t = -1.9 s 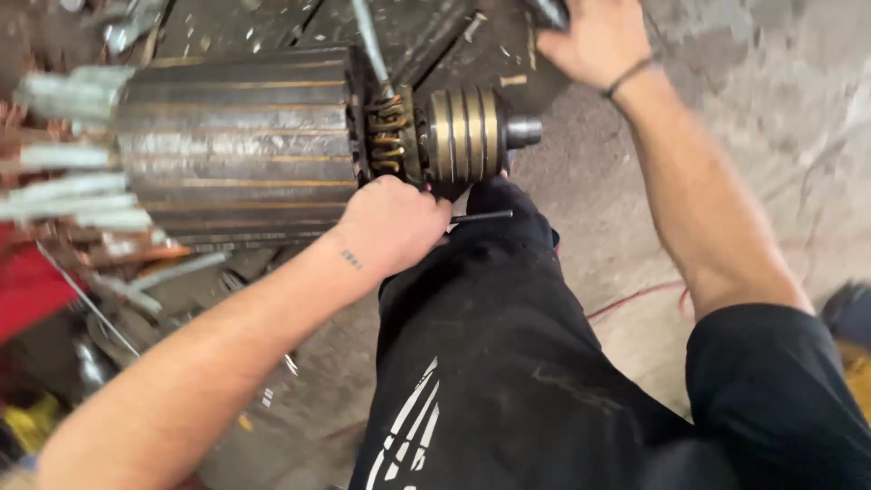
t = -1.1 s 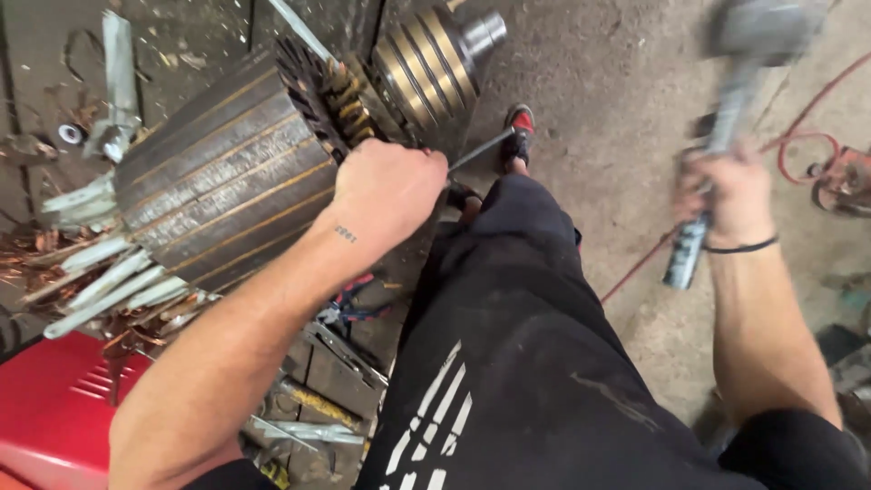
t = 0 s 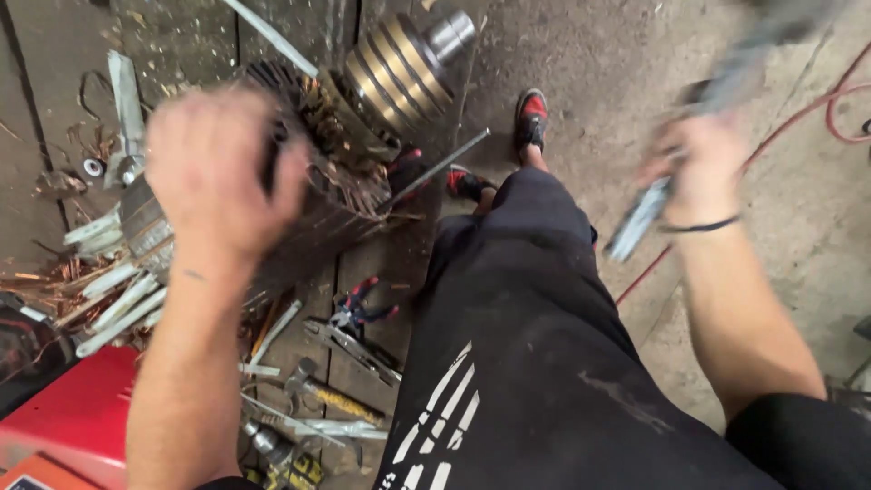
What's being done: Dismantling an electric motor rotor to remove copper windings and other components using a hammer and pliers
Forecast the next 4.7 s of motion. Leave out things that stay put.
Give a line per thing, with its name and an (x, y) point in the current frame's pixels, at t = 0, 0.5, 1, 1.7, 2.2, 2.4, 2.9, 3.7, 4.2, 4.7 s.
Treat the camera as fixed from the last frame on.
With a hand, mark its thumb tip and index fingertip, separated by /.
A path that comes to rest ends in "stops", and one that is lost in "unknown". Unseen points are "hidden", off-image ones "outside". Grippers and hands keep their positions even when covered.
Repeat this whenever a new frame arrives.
short sledgehammer with dark handle: (714, 102) (708, 123) (659, 139) (656, 149) (700, 128) (733, 142) (726, 140) (765, 144) (703, 134) (756, 132)
left hand: (312, 152)/(290, 151) (284, 122)/(245, 66) (282, 119)/(247, 65) (269, 121)/(244, 71) stops
right hand: (660, 151)/(678, 162) (655, 164)/(660, 167) (669, 171)/(658, 167) (631, 204)/(630, 178) (666, 181)/(670, 168) (688, 146)/(694, 172) (677, 156)/(688, 168) (718, 170)/(729, 156) (669, 184)/(674, 163) (702, 160)/(714, 138)

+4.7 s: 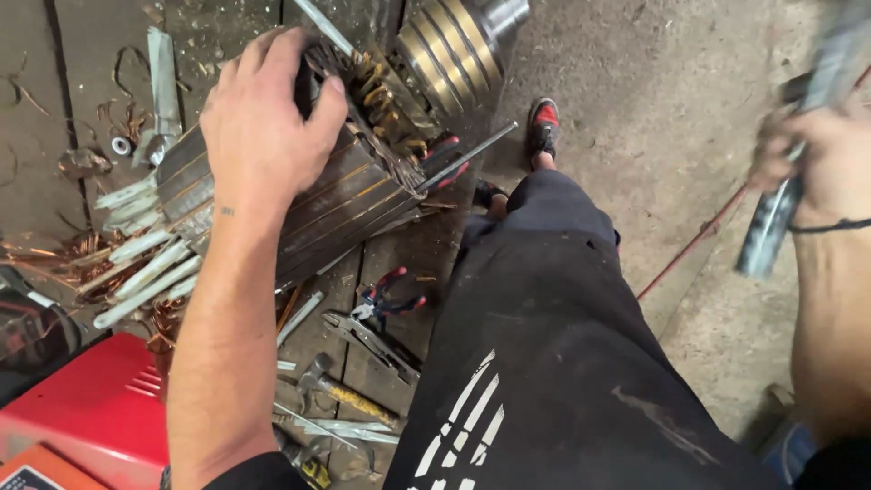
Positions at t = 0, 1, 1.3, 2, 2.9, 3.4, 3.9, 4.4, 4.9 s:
short sledgehammer with dark handle: (814, 116) (807, 127) (649, 178) (816, 103) (844, 103) (836, 132) (836, 140) (824, 125) (781, 119)
left hand: (333, 84)/(307, 36) (332, 82)/(304, 35) (327, 83)/(297, 33) (334, 83)/(302, 37) (332, 76)/(299, 30) (332, 81)/(301, 48) (325, 80)/(295, 66) (329, 81)/(297, 46) (326, 77)/(295, 62)
right hand: (755, 145)/(768, 123) (760, 122)/(774, 135) (632, 212)/(649, 197) (793, 85)/(799, 101) (802, 110)/(822, 112) (799, 107)/(816, 120) (836, 99)/(845, 97) (779, 111)/(792, 118) (739, 140)/(751, 133)

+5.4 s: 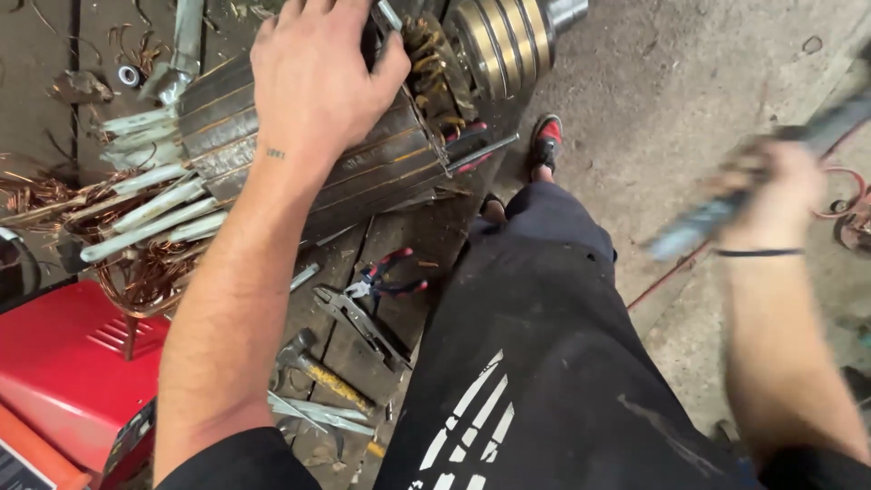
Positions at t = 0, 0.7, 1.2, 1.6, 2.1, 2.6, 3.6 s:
short sledgehammer with dark handle: (783, 161) (626, 219) (646, 190) (572, 213) (577, 218) (569, 214) (562, 224)
left hand: (392, 38)/(367, 9) (389, 47)/outside (387, 43)/(361, 5) (386, 40)/(362, 7) (388, 40)/(364, 1) (384, 43)/(357, 4) (389, 37)/(355, 52)
right hand: (752, 159)/(754, 179) (608, 247)/(626, 230) (621, 230)/(629, 211) (549, 251)/(567, 234) (555, 251)/(543, 189) (548, 251)/(539, 197) (542, 255)/(542, 220)

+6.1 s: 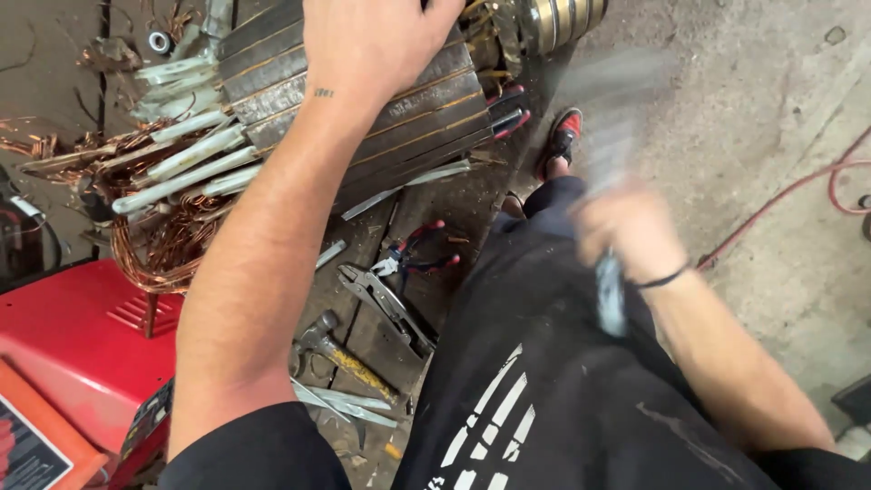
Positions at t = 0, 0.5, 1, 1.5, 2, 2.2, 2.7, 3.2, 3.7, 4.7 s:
short sledgehammer with dark handle: (612, 191) (655, 241) (610, 208) (614, 194) (606, 193) (605, 198) (604, 200) (607, 201) (599, 198) (638, 196)
bundle of copper winding wire: (152, 259) (152, 259) (177, 294) (132, 325) (146, 339) (151, 340) (151, 293) (121, 310) (140, 355) (143, 290)
right hand: (609, 196)/(610, 208) (642, 224)/(644, 224) (590, 201)/(597, 206) (596, 193)/(601, 195) (586, 192)/(592, 195) (584, 192)/(591, 195) (585, 194)/(591, 200) (592, 195)/(595, 199) (577, 195)/(585, 203) (619, 189)/(623, 194)

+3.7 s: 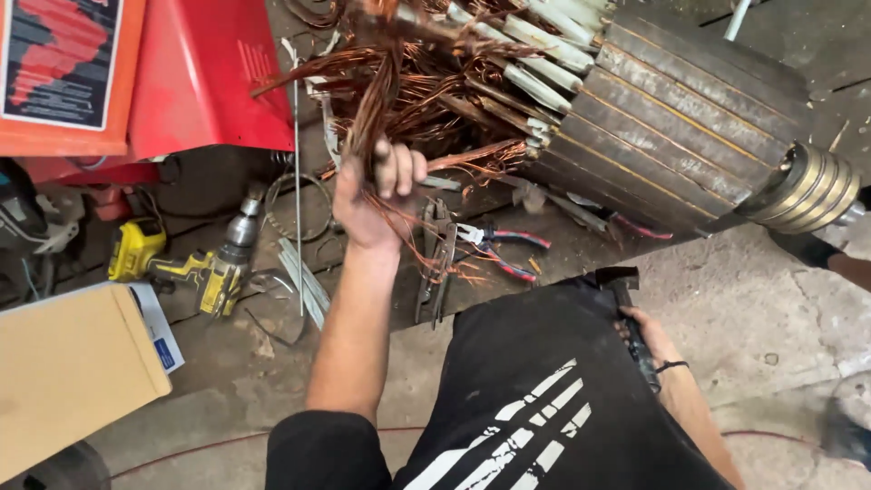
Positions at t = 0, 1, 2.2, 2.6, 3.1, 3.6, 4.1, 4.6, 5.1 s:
short sledgehammer with dark handle: (631, 327) (648, 348) (637, 334) (636, 332) (631, 326) (628, 325) (631, 331) (622, 331) (632, 327)
bundle of copper winding wire: (370, 116) (371, 66) (365, 64) (365, 64) (365, 64) (365, 64) (342, 92) (357, 91) (357, 91)
left hand: (365, 163)/(385, 153) (359, 27)/(370, 50) (491, 213)/(501, 142) (498, 163)/(492, 160) (381, 242)/(387, 205) (464, 183)/(475, 154) (391, 202)/(384, 202) (536, 276)/(551, 258) (469, 129)/(436, 103)
right hand: (619, 311)/(617, 322) (642, 333)/(640, 339) (629, 319)/(628, 327) (622, 317)/(623, 327) (617, 311)/(616, 321) (610, 306)/(610, 319) (614, 305)/(614, 316) (609, 304)/(609, 318) (618, 305)/(622, 312)

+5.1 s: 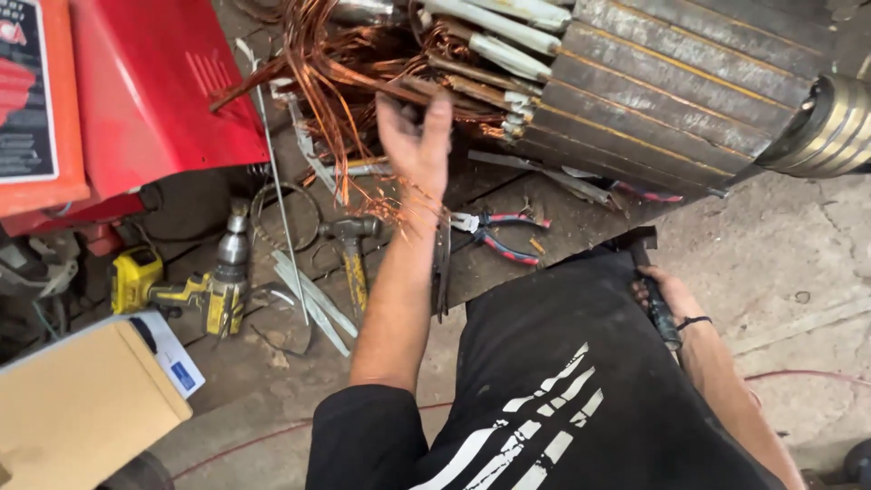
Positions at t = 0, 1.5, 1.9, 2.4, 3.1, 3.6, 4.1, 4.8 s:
short sledgehammer with dark handle: (653, 289) outside outside stops
steel locking pliers: (442, 265) (441, 245) (474, 321) (779, 280) (857, 243) outside outside (858, 245)
left hand: (446, 107)/(407, 82) (458, 271)/(410, 256) (494, 325)/(456, 323) (771, 283)/(738, 266) (793, 218)/(779, 201) (809, 209)/(786, 199) (837, 210)/(812, 204) outside/(801, 213)
right hand: (636, 267)/(641, 274) outside outside (783, 316)/(774, 310) outside outside outside outside

